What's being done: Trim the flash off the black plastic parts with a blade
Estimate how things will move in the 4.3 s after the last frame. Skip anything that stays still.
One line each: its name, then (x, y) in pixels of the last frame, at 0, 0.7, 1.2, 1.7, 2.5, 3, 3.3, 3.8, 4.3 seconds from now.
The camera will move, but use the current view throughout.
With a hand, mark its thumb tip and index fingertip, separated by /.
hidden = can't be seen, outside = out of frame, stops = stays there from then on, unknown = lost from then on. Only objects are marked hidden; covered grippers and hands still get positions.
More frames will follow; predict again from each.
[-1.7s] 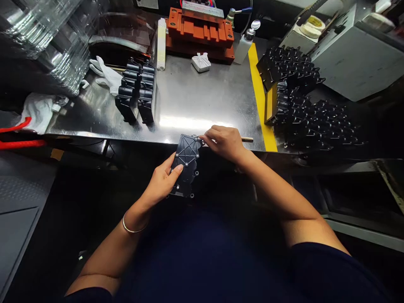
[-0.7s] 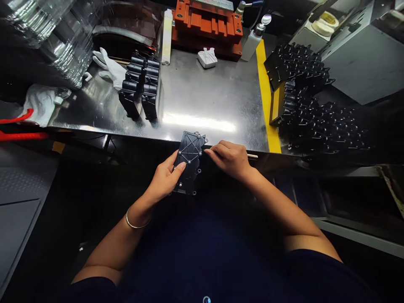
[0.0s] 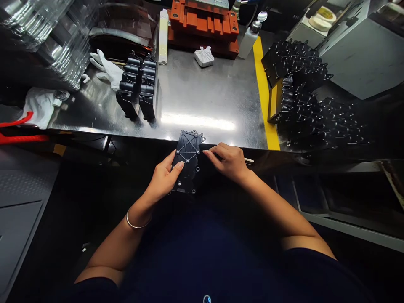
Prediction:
black plastic housing part: (187, 162) (200, 181) (171, 177) (172, 183) (175, 195) (160, 164) (144, 167) (111, 170) (165, 177)
slim craft knife: (227, 157) (222, 161) (209, 175) (199, 181) (206, 172) (197, 182) (190, 179) (200, 178) (209, 176)
left hand: (185, 162)/(183, 149) (184, 193)/(194, 177) (174, 186)/(179, 176) unknown
right hand: (206, 151)/(209, 155) (207, 169)/(208, 163) (202, 176)/(200, 169) (198, 184)/(191, 178) (200, 172)/(200, 173) (181, 183)/(185, 170) (190, 177)/(188, 178) (199, 178)/(197, 180) (202, 175)/(198, 175)

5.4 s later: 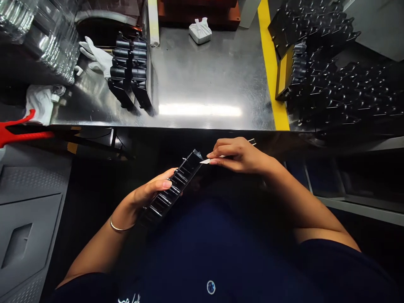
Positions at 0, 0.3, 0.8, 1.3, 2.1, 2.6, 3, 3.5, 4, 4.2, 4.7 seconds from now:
black plastic housing part: (175, 186) (171, 194) (179, 188) (165, 184) (183, 182) (183, 185) (190, 164) (192, 170) (186, 172) (186, 168) (194, 185)
slim craft knife: (227, 152) (223, 150) (234, 151) (231, 168) (216, 150) (227, 161) (231, 155) (236, 159) (236, 165) (237, 162) (232, 163)
left hand: (173, 182)/(188, 177) (172, 183)/(190, 194) (178, 183)/(194, 179) (163, 177)/(179, 176) (185, 180)/(193, 164) (188, 182)/(192, 169) (186, 176)/(174, 155) (187, 183)/(177, 159) (187, 179)/(180, 160) (182, 176)/(175, 160) (179, 185)/(184, 171)
right hand: (211, 164)/(207, 163) (208, 160)/(203, 158) (211, 160)/(214, 165) (213, 177)/(217, 182) (207, 148)/(202, 155) (203, 156)/(208, 167) (205, 167)/(214, 162) (207, 179)/(221, 172) (211, 180)/(222, 176) (221, 162)/(219, 169) (215, 166)/(218, 174)

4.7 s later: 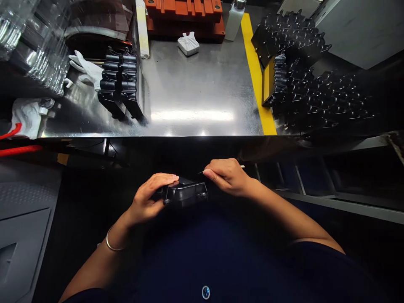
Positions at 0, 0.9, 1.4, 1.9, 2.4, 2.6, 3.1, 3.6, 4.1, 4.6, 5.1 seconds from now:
black plastic housing part: (186, 194) (183, 189) (186, 188) (184, 164) (174, 176) (175, 177) (175, 178) (172, 177) (169, 177) (175, 175) (180, 190)
slim craft knife: (222, 170) (217, 171) (220, 174) (217, 167) (206, 169) (201, 170) (205, 174) (208, 185) (213, 186) (217, 175) (228, 169)
left hand: (171, 194)/(175, 180) (173, 191)/(182, 177) (176, 190)/(185, 174) (168, 170)/(161, 162) (171, 176)/(174, 172) (173, 176)/(177, 172) (173, 177)/(176, 176) (171, 196)/(173, 192) (172, 188)/(177, 178) (175, 180)/(179, 180) (175, 186)/(174, 198)
right hand: (206, 174)/(210, 181) (196, 202)/(208, 184) (202, 202)/(217, 190) (200, 168)/(200, 168) (200, 165)/(191, 160) (196, 169)/(195, 170) (202, 176)/(203, 177) (202, 186)/(201, 192) (193, 208)/(205, 196) (197, 191)/(209, 188) (212, 185)/(203, 162)

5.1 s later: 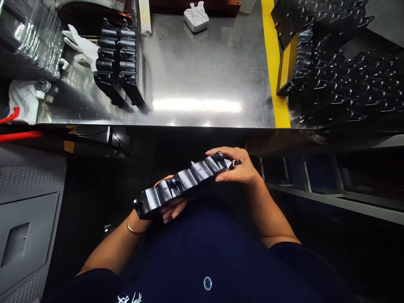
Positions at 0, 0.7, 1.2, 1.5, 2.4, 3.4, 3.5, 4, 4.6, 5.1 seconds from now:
black plastic housing part: (181, 183) (171, 165) (169, 167) (171, 169) (178, 174) (178, 166) (178, 167) (176, 168) (172, 168) (176, 181)
slim craft knife: (234, 163) (218, 163) (212, 164) (214, 176) (221, 158) (203, 161) (215, 157) (209, 166) (210, 165) (215, 142)
left hand: (177, 179)/(175, 192) (175, 166)/(174, 167) (171, 173)/(173, 172) (175, 180)/(180, 175) (174, 172)/(177, 163) (174, 167)/(175, 162) (172, 166)/(172, 163) (172, 168)/(172, 164) (175, 172)/(174, 167) (178, 181)/(177, 182)
right hand: (215, 180)/(207, 155) (201, 162)/(201, 168) (204, 162)/(198, 163) (192, 196)/(207, 184) (200, 170)/(209, 172) (200, 160)/(195, 166) (210, 157)/(201, 162) (201, 167)/(196, 168) (203, 165)/(199, 167) (211, 142)/(205, 149)

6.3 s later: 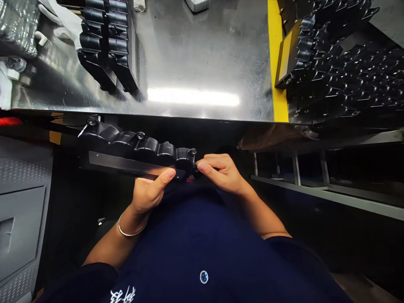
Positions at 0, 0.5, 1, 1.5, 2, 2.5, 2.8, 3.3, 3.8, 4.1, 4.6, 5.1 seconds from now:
black plastic housing part: (136, 153) (156, 153) (154, 154) (175, 162) (177, 164) (179, 162) (199, 158) (183, 180) (186, 193) (184, 187) (187, 189) (183, 184)
slim craft knife: (205, 166) (214, 144) (220, 162) (231, 158) (228, 159) (225, 161) (232, 167) (218, 160) (213, 155) (205, 172) (206, 177) (208, 179)
left hand: (173, 169)/(166, 175) (175, 163)/(177, 166) (176, 162)/(178, 165) (186, 171)/(182, 172) (186, 170)/(182, 171) (185, 167)/(184, 166) (172, 158)/(180, 164) (175, 161)/(179, 169) (187, 175)/(183, 184) (181, 170)/(177, 181) (182, 172)/(178, 184) (176, 166)/(175, 178)
right hand: (198, 166)/(195, 176) (208, 147)/(207, 143) (197, 158)/(200, 167) (202, 192)/(213, 170) (199, 188)/(214, 175) (200, 190)/(200, 174) (199, 177)/(198, 149) (200, 160)/(195, 158) (201, 158)/(197, 157) (198, 172)/(201, 181) (200, 178)/(207, 190) (205, 178)/(207, 190)

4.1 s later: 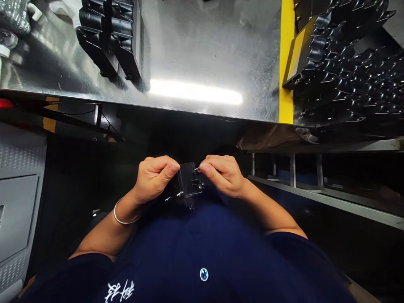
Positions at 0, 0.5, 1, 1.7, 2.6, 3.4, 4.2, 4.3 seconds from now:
black plastic housing part: (186, 183) (189, 186) (185, 180) (187, 182) (188, 178) (189, 172) stops
slim craft knife: (208, 169) (209, 174) (212, 176) (209, 177) (213, 174) (216, 166) (222, 163) (217, 168)
left hand: (184, 165)/(179, 176) (186, 167)/(179, 180) (179, 161)/(176, 174) (184, 162)/(178, 175) (186, 157)/(175, 174) (182, 148)/(179, 167) (181, 149)/(173, 169) (182, 149)/(174, 169)
right hand: (201, 168)/(203, 178) (204, 175)/(209, 187) (209, 175)/(210, 187) (202, 176)/(212, 186) (195, 199)/(210, 182) (196, 184)/(208, 174) (194, 179)/(212, 176) (197, 187)/(213, 183)

